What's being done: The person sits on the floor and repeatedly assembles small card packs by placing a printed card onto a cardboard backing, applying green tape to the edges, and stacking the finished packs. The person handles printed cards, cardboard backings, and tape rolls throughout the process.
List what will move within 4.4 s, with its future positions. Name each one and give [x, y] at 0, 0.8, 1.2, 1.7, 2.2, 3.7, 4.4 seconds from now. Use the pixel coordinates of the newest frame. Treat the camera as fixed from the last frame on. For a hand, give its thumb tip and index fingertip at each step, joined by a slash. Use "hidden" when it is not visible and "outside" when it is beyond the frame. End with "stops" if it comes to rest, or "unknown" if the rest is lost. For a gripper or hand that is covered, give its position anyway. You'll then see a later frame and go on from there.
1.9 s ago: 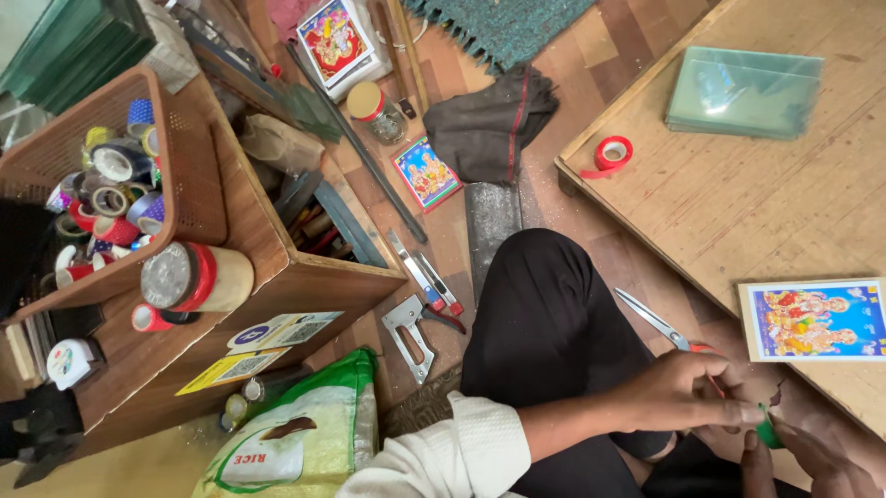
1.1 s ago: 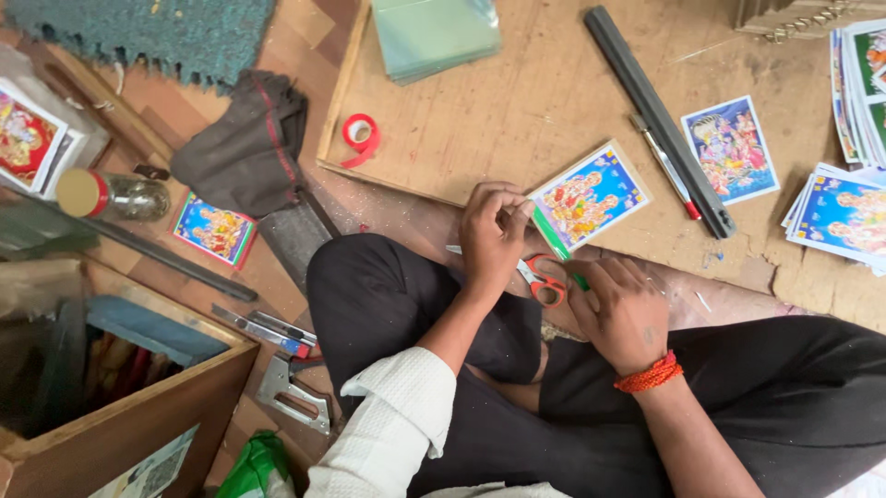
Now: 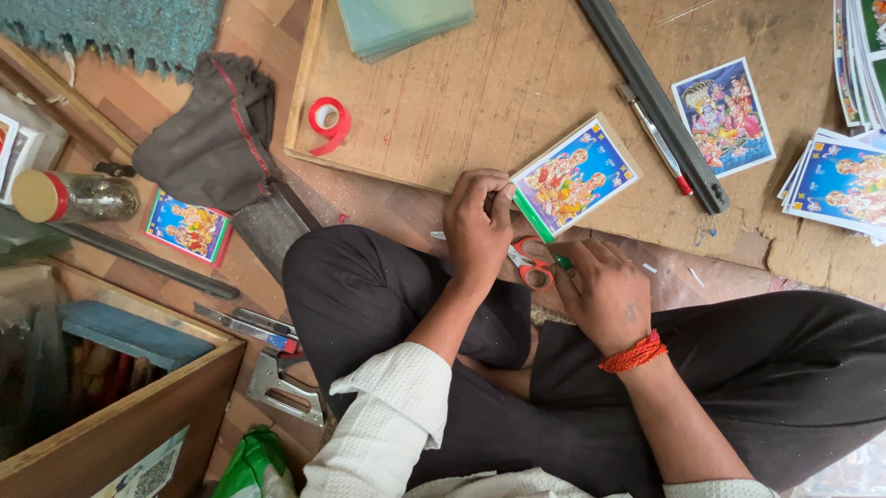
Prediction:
green tape roll: [563, 263] [556, 271] [563, 268] [572, 265] [561, 276] [522, 330] [584, 286]
left hand: [508, 186]/[503, 186] [496, 191]/[479, 158] [543, 240]/[532, 188] [501, 106]/[500, 93] [513, 272]/[540, 253] [563, 187]/[581, 134] [538, 260]/[553, 235]
right hand: [557, 270]/[555, 250] [558, 279]/[545, 257] [566, 289]/[551, 266] [569, 279]/[582, 223] [546, 283]/[570, 214] [540, 339]/[535, 271] [588, 308]/[625, 243]

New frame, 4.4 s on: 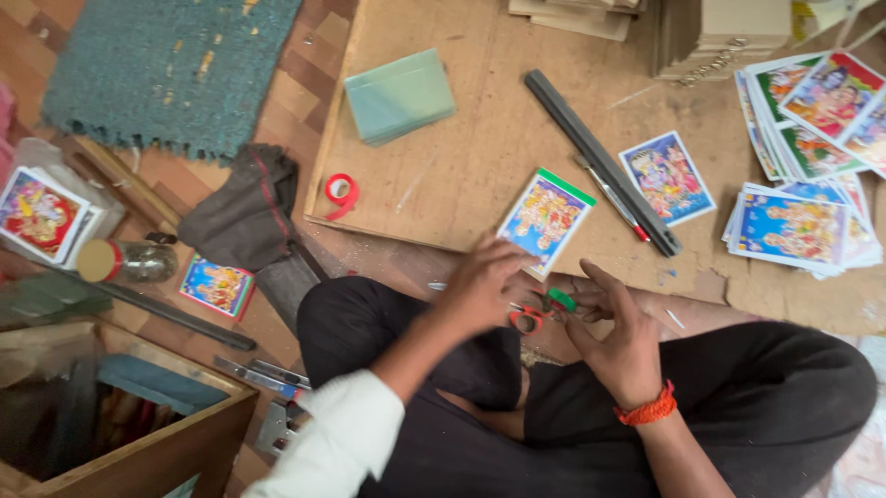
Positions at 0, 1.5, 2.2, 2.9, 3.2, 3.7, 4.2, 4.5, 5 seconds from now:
thin clear strip: [410, 191] [410, 191] [410, 191] [410, 191] [410, 191] [410, 191] [410, 191] [410, 191] [423, 170]
left hand: [523, 284]/[533, 263] [487, 239]/[481, 236] [549, 226]/[571, 200] [532, 289]/[540, 253] [514, 243]/[511, 240] [535, 266]/[540, 238] [544, 278]/[537, 235] [522, 259]/[496, 218] [427, 200]/[416, 174]
right hand: [564, 318]/[586, 263] [554, 293]/[538, 273] [565, 300]/[541, 275] [571, 309]/[545, 278] [566, 309]/[543, 279] [571, 315]/[544, 281] [571, 318]/[544, 285] [573, 317]/[546, 285] [557, 315]/[531, 279]

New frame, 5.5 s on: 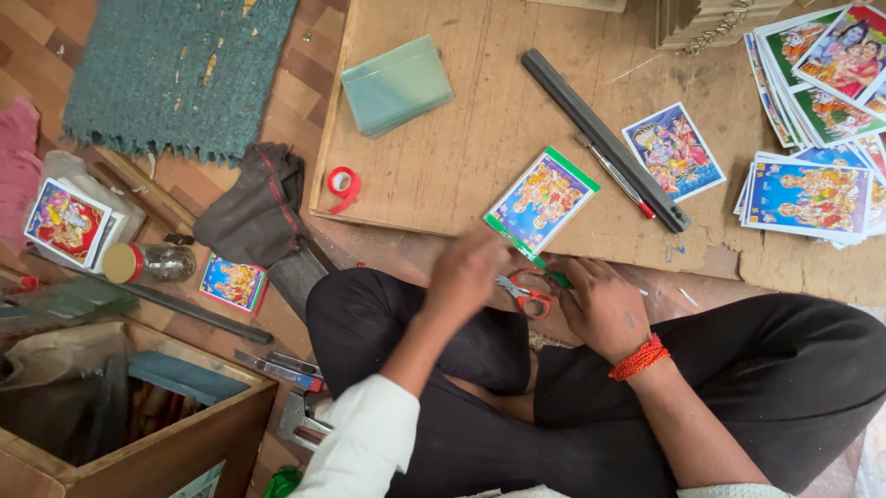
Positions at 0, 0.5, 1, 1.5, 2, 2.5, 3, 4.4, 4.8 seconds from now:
green tape roll: [558, 279] [556, 282] [551, 287] [564, 302] [606, 254] [597, 248] [606, 241] [636, 233] [636, 233]
card pack with blue deity print: [541, 202] [541, 202] [541, 202] [547, 204] [482, 98] [470, 1] stops
plain cardboard backing: hidden hidden hidden outside outside outside outside [542, 205] [540, 201]
blue printed deity card: [807, 196] [807, 196] [807, 196] [807, 196] [807, 196] [807, 196] [807, 196] [866, 162] outside
left hand: [500, 251]/[502, 247] [515, 274]/[522, 264] [513, 266]/[518, 256] [545, 248]/[534, 214] [496, 143]/[470, 100] [609, 57]/[592, 27] outside [513, 230]/[499, 181] [534, 78]/[499, 49]
right hand: [561, 292]/[554, 266] [557, 295]/[551, 271] [555, 301]/[547, 273] [557, 304]/[559, 285] [599, 253]/[607, 235] [596, 249]/[601, 233] [619, 237]/[618, 217] [851, 180]/outside outside

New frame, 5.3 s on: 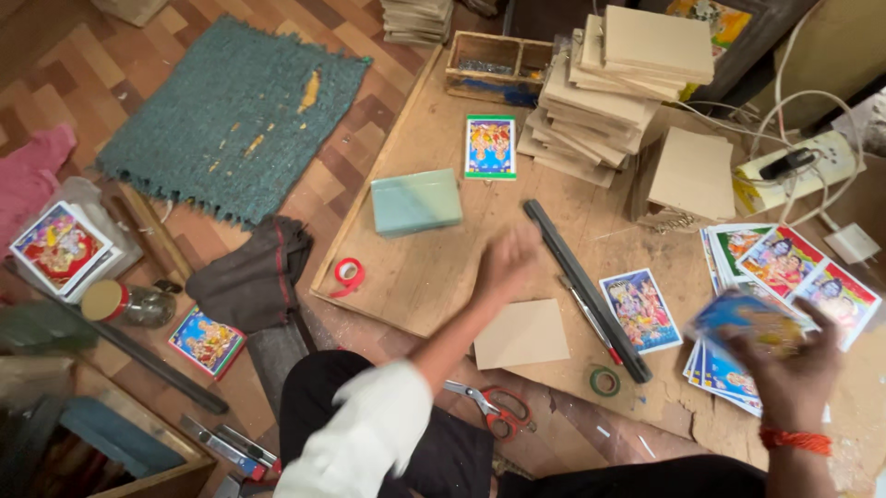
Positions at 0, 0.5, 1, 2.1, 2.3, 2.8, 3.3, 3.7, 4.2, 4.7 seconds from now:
green tape roll: [604, 382] [604, 382] [604, 382] [604, 382] [604, 382] [604, 382] [589, 386] [489, 398] [481, 400] [476, 395]
blue printed deity card: [748, 322] [512, 334] stops
left hand: [538, 245]/[540, 234] [470, 356]/[471, 320] [480, 363]/[481, 331] [480, 363]/[480, 326] [480, 364]/[480, 326] [482, 361]/[477, 312] [457, 346]/[454, 327] [470, 406]/[471, 387] [468, 373]/[460, 372] [461, 315]/[455, 312]
right hand: [728, 333]/[790, 302] [498, 343]/[536, 271] [549, 346]/[565, 326] [544, 347]/[562, 327] [544, 348]/[562, 326] [581, 339]/[583, 323] [591, 386]/[599, 374] [486, 412]/[493, 394] [468, 409]/[479, 398] [462, 394]/[470, 382]

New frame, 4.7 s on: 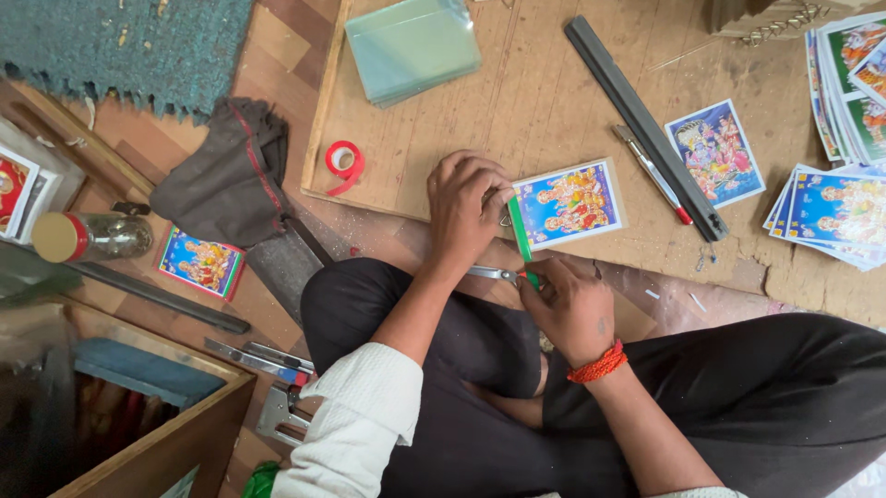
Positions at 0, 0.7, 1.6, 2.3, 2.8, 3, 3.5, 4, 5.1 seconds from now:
green tape roll: [534, 281] [529, 277] [525, 266] [525, 266] [532, 268] [528, 274] [525, 280] [578, 275] [524, 293]
plain cardboard backing: [566, 205] [566, 205] [566, 205] [566, 205] [566, 205] [566, 205] [566, 205] [566, 205] [602, 203]
blue printed deity card: [566, 205] [566, 205] [566, 205] [566, 205] [566, 205] [566, 205] [566, 205] [566, 205] [602, 203]
left hand: [511, 191]/[505, 189] [507, 189]/[501, 188] [508, 186]/[499, 180] [522, 248]/[508, 168] [470, 204]/[465, 196] [490, 267]/[501, 257] [498, 279]/[518, 263] [478, 217]/[487, 197] [592, 208]/[614, 175]
right hand: [523, 283]/[531, 269] [519, 281]/[528, 266] [561, 239]/[576, 215] [570, 246]/[587, 218] [519, 273]/[544, 229] [521, 278]/[545, 229] [521, 285]/[545, 227] [594, 278]/[630, 213] [548, 293]/[544, 254]

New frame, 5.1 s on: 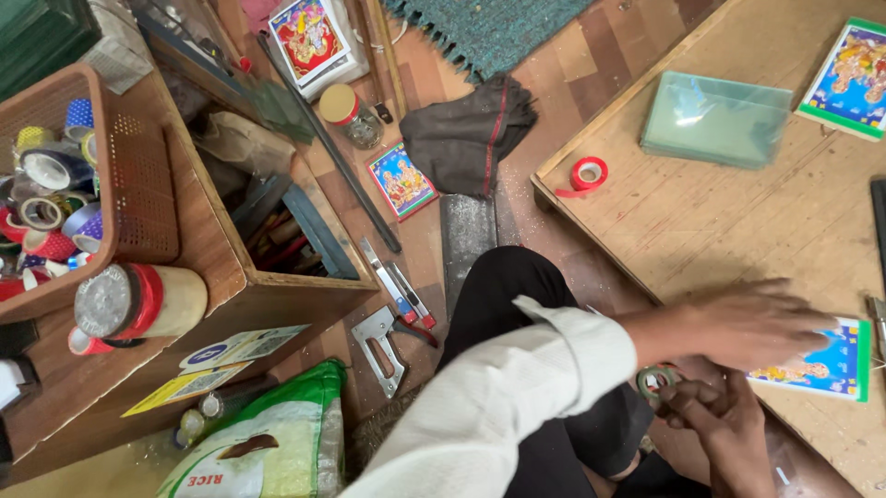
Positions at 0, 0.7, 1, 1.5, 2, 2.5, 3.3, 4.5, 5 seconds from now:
green tape roll: [656, 383] [755, 419] [756, 425] [775, 431] [767, 426] [757, 395] [757, 395] [739, 407] [750, 410]
plain cardboard backing: [807, 357] [789, 355] stops
blue printed deity card: [807, 357] [789, 355] stops
left hand: [797, 355]/[844, 340] [747, 424]/[747, 398] [731, 399]/[728, 396] [750, 321]/[745, 315] [749, 320]/[742, 314] [741, 323]/[764, 283] [720, 335]/[756, 292] [735, 387]/[765, 329] [660, 246]/[663, 236]
right hand: [680, 399]/[696, 363] [741, 435]/[762, 423] [735, 427]/[763, 415] [743, 422]/[750, 400] [734, 417]/[744, 394] [830, 394]/outside [714, 389]/[757, 341] [719, 414]/[779, 402] [697, 393]/[785, 383]

